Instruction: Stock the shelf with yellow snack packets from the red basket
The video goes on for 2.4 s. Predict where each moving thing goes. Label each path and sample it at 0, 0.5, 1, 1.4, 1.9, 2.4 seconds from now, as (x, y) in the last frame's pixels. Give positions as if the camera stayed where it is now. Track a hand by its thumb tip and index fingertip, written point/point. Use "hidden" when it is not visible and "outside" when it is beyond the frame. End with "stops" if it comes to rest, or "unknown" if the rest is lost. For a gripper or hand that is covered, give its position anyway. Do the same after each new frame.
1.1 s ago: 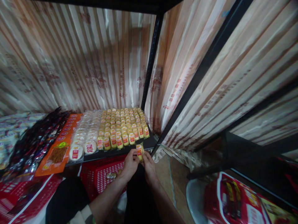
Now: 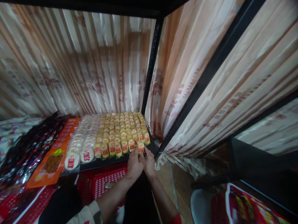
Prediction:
yellow snack packet: (141, 148) (140, 145) (139, 143) (137, 143) stops
left hand: (140, 158)/(139, 148) (140, 154)/(139, 145) (136, 158)/(137, 148) (133, 157)/(133, 148) stops
right hand: (141, 152)/(142, 146) (140, 150)/(141, 144) (140, 148)/(141, 143) stops

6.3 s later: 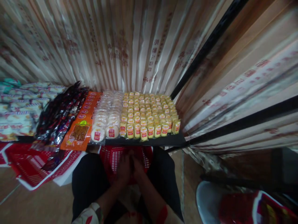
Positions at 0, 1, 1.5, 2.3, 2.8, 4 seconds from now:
yellow snack packet: hidden (161, 155) (172, 146) (173, 135) (173, 132) (172, 130)
right hand: (131, 153)/(130, 155) (164, 155)/(161, 151) (177, 149)/(176, 144) (175, 144)/(175, 135) (175, 140)/(177, 134) (173, 137)/(174, 135)

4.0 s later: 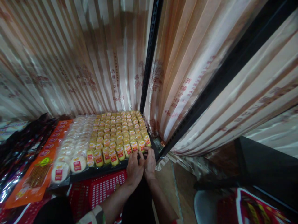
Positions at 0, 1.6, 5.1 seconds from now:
right hand: (142, 152)/(143, 149) (148, 151)/(150, 143) (115, 183)/(112, 186)

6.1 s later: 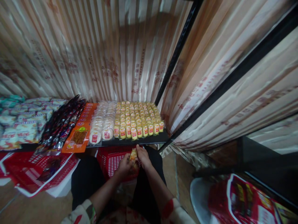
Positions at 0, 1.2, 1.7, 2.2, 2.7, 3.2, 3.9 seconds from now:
yellow snack packet: (134, 156) (151, 142) (146, 142) (161, 137) (165, 132) (164, 130) (163, 129)
left hand: (134, 160)/(134, 157) (150, 146)/(150, 145) (144, 144)/(146, 143) (158, 141)/(158, 137) (161, 137)/(160, 133) stops
right hand: (137, 144)/(133, 151) (153, 146)/(152, 140) (147, 146)/(147, 139) (161, 141)/(164, 135) (165, 135)/(167, 130) (164, 133)/(166, 129) (163, 134)/(165, 128)

